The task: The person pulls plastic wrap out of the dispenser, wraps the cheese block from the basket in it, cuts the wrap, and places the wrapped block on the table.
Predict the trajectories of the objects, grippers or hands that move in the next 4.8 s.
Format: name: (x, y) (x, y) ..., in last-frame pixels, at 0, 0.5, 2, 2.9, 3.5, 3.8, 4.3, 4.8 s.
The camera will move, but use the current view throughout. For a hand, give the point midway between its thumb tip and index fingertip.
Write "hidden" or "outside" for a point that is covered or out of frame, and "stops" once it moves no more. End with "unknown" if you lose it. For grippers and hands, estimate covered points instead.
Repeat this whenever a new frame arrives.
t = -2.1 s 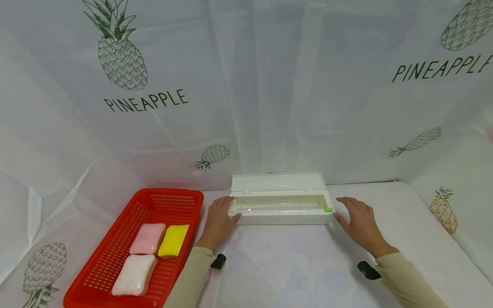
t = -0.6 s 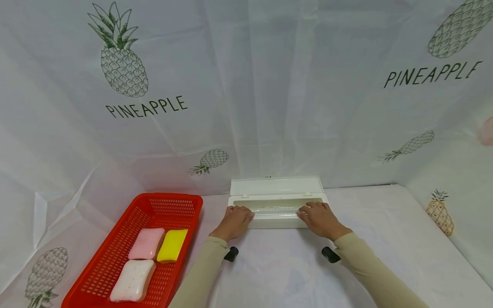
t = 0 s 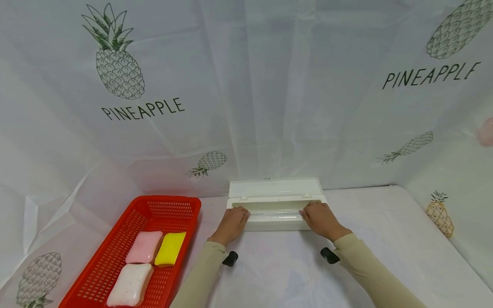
left hand: (250, 218) (249, 218) (250, 213) (249, 213) (246, 219) (245, 218) (242, 218) (241, 213)
right hand: (305, 218) (311, 214) (310, 214) (316, 210) (316, 214) (317, 219) (317, 220) (318, 215)

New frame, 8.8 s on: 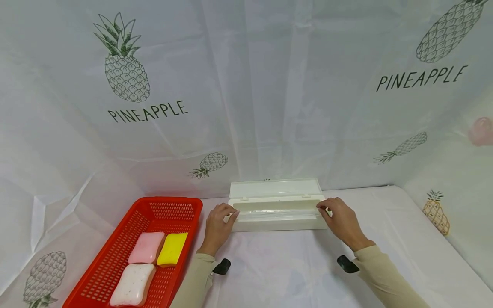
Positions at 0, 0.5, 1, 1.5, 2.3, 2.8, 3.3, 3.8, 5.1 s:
left hand: (238, 215) (236, 213) (236, 213) (236, 212) (233, 210) (232, 209) (230, 208) (229, 206) (227, 201)
right hand: (323, 213) (322, 210) (320, 210) (319, 213) (322, 211) (323, 207) (324, 205) (325, 204) (326, 198)

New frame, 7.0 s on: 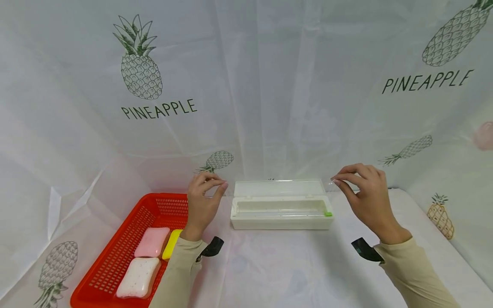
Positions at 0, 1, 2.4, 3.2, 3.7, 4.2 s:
clear plastic wrap: (280, 198) (281, 193) (281, 183) (280, 178) (281, 177) (281, 185)
left hand: (227, 185) (225, 175) (219, 155) (215, 147) (212, 146) (212, 165)
right hand: (339, 184) (346, 174) (349, 148) (353, 137) (355, 138) (361, 155)

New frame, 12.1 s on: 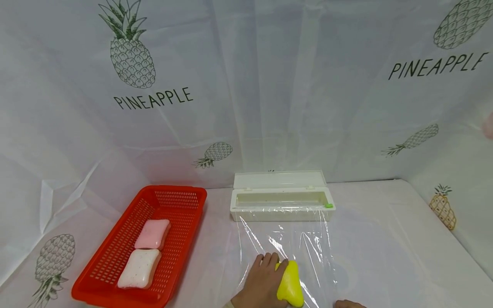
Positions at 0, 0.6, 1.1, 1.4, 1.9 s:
left hand: (291, 287) (277, 295) unknown

